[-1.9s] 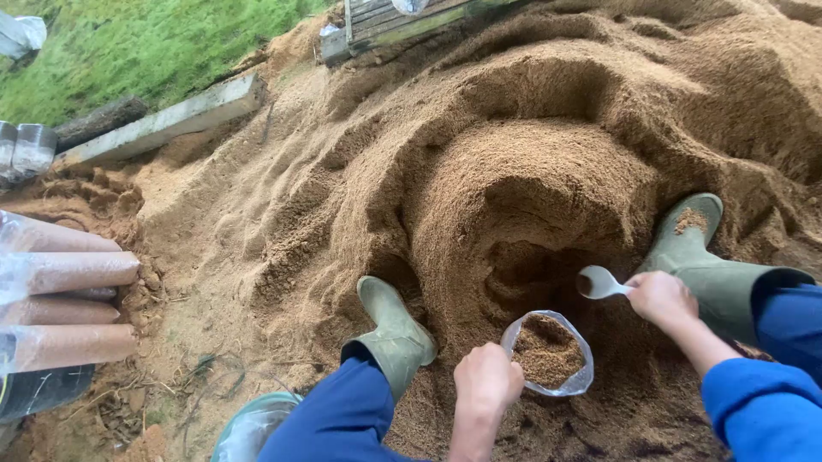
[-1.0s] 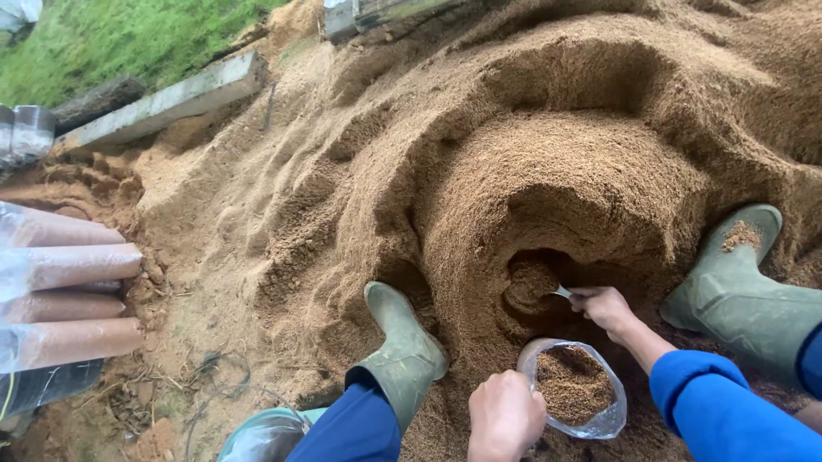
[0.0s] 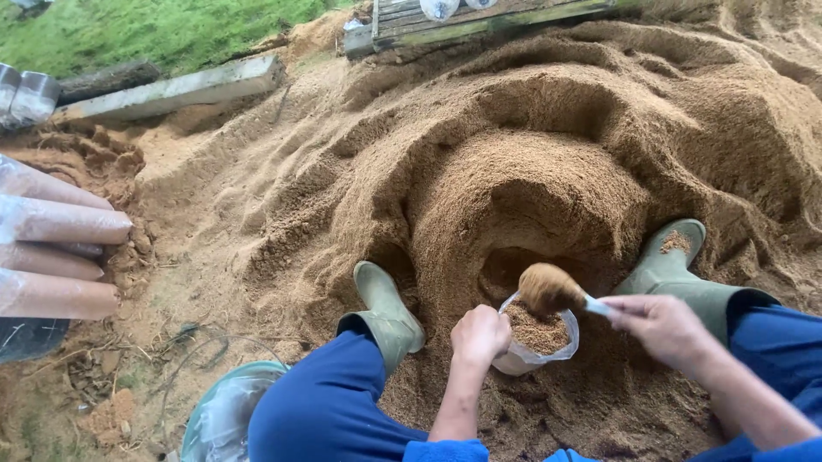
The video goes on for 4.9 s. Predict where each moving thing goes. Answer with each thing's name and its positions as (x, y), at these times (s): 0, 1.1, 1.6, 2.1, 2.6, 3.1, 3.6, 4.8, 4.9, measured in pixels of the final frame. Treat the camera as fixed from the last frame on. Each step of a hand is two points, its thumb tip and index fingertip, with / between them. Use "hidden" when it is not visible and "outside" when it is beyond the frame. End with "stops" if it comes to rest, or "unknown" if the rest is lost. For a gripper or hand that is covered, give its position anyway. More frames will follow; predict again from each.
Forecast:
white plastic scoop: (575, 298) (547, 307) (544, 314) (541, 321) (538, 324) (538, 323) (557, 318) (513, 305) (515, 307)
left hand: (496, 319)/(494, 339) (493, 330)/(492, 335) (506, 326)/(491, 336) (475, 393)/(468, 401) (517, 359)/(485, 346) (503, 333)/(486, 336) (487, 352)/(477, 352) (495, 363)/(492, 371) (494, 362)/(490, 370)
right hand: (614, 317)/(599, 308) (594, 334)/(584, 322) (581, 332)/(574, 328) (573, 340)/(568, 339) (570, 336)/(566, 339) (572, 337)/(568, 342) (604, 325)/(598, 322) (527, 306)/(527, 304) (529, 307)/(528, 305)

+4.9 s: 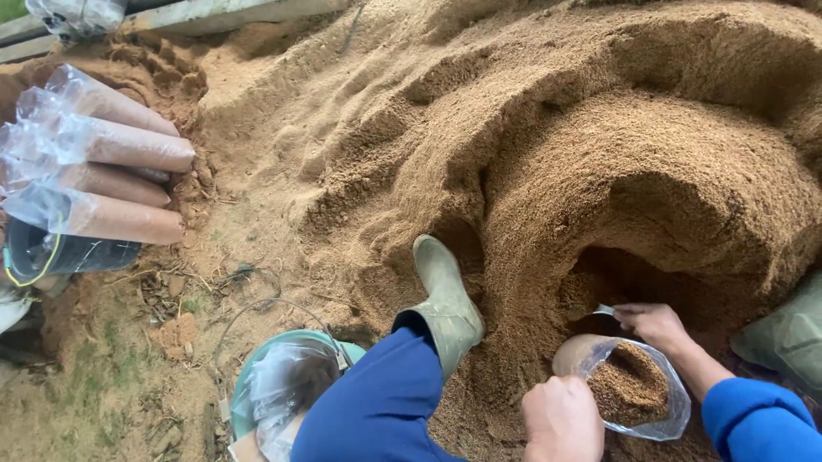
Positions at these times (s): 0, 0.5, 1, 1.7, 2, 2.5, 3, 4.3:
white plastic scoop: (600, 311) (643, 294) (739, 346) (644, 386) (634, 388) (638, 377) (652, 396) (716, 348)
clear plastic bag of sawdust: (625, 386) (635, 388) (643, 389) (640, 384) (634, 385) (635, 390) (638, 396) (648, 403)
left hand: (573, 404)/(566, 411) (573, 392)/(567, 389) (583, 369)/(584, 379) (579, 366)/(576, 378) (577, 374)/(568, 379) (581, 385)/(566, 380) (579, 390)/(568, 386) (588, 400)/(580, 396)
right hand: (618, 317)/(617, 311) (686, 318)/(677, 308) (812, 400)/(787, 373) (710, 434)/(693, 421) (678, 429)/(668, 407) (695, 413)/(683, 397) (717, 446)/(705, 426) (820, 407)/(800, 380)

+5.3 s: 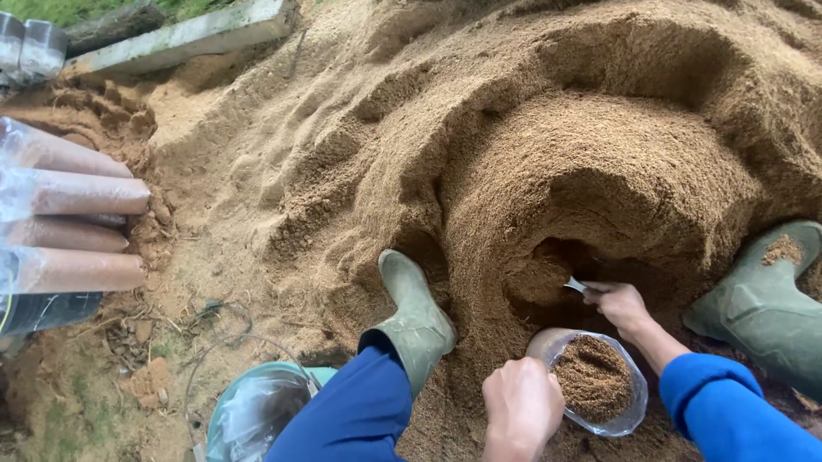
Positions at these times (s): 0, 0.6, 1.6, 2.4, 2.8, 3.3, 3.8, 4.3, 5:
white plastic scoop: (568, 282) (637, 289) (586, 380) (621, 385) (614, 392) (600, 398) (651, 359) (608, 313) (585, 286)
clear plastic bag of sawdust: (592, 380) (597, 386) (590, 378) (594, 396) (594, 396) (593, 390) (607, 402) (596, 391) (598, 393)
left hand: (537, 380)/(533, 395) (540, 388)/(538, 390) (543, 380)/(536, 376) (541, 388)/(539, 382) (538, 391)/(538, 386) (555, 404)/(534, 389) (551, 410)/(544, 396) (545, 409)/(541, 406) (541, 398)/(536, 402)
right hand: (588, 296)/(584, 286) (686, 315)/(669, 301) (634, 419)/(625, 399) (686, 428)/(665, 405) (676, 431)/(673, 431) (652, 428)/(649, 430) (728, 388)/(714, 373) (637, 325)/(635, 322) (623, 303)/(613, 294)

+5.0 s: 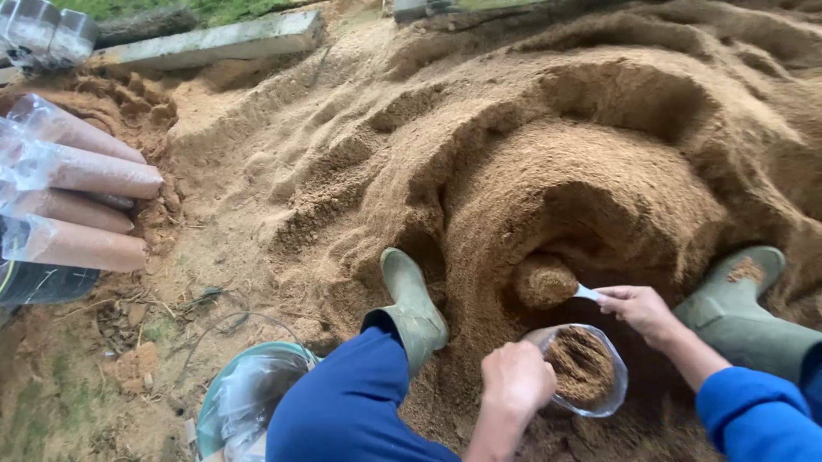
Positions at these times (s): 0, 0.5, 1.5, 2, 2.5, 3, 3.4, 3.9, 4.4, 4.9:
white plastic scoop: (570, 287) (635, 333) (587, 375) (592, 391) (591, 391) (577, 382) (567, 397) (560, 376) (581, 369) (593, 376)
clear plastic bag of sawdust: (581, 368) (581, 380) (579, 373) (575, 382) (574, 382) (577, 379) (568, 375) (563, 381) (568, 377) (573, 382)
left hand: (530, 371)/(524, 378) (528, 370)/(524, 377) (531, 362)/(528, 366) (532, 369)/(524, 374) (527, 357)/(520, 368) (531, 355)/(529, 358) (525, 354)/(522, 357) (521, 360)/(523, 368) (524, 346)/(519, 353) (523, 375)/(513, 375)
right hand: (604, 303)/(595, 296) (696, 365)/(677, 350) (636, 426)/(620, 392) (650, 432)/(628, 403) (646, 416)/(631, 400) (613, 410)/(606, 389) (601, 429)/(599, 406) (592, 395)/(590, 404) (619, 397)/(608, 381) (637, 406)/(634, 389)

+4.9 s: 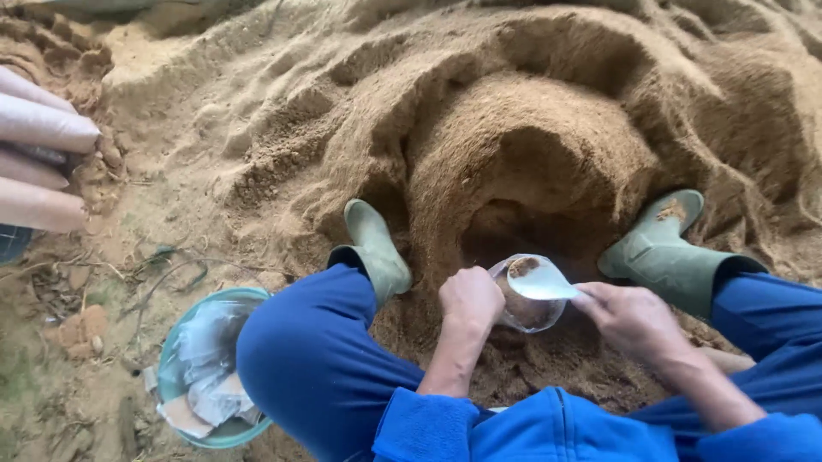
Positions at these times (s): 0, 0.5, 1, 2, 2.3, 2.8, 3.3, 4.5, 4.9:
white plastic scoop: (545, 284) (528, 293) (546, 289) (542, 292) (541, 300) (539, 297) (543, 293) (542, 306) (563, 262)
left hand: (486, 293)/(477, 296) (492, 305)/(482, 304) (493, 310)/(480, 306) (498, 301)/(484, 300) (500, 277)/(480, 296) (486, 282)/(481, 288) (490, 284)/(481, 291) (485, 273)/(480, 282) (493, 275)/(476, 285)
right hand: (580, 299)/(577, 291) (564, 305)/(557, 295) (593, 273)/(582, 275) (582, 288)/(573, 285) (581, 315)/(571, 308) (571, 331)/(559, 323) (569, 326)/(557, 324) (591, 321)/(580, 344) (565, 301)/(582, 308)

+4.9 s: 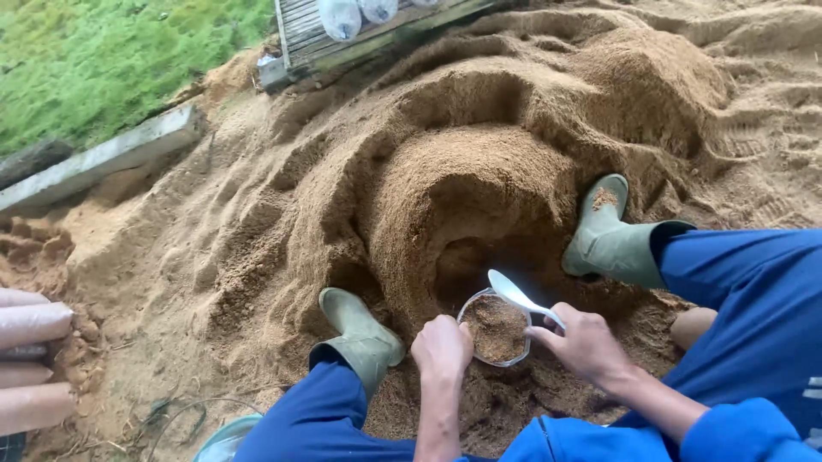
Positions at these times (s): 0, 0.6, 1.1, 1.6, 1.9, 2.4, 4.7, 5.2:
white plastic scoop: (516, 294) (489, 261) outside outside outside (808, 394) hidden (452, 269)
clear plastic bag of sawdust: (495, 329) (489, 314) (821, 16) outside outside (788, 443) hidden hidden
left hand: (461, 326)/(451, 341) (445, 308)/(452, 331) (697, 54)/(690, 123) (815, 289)/(787, 316) (804, 420)/(765, 434) outside outside outside
right hand: (530, 331)/(549, 332) (528, 292)/(531, 297) outside outside outside outside unknown

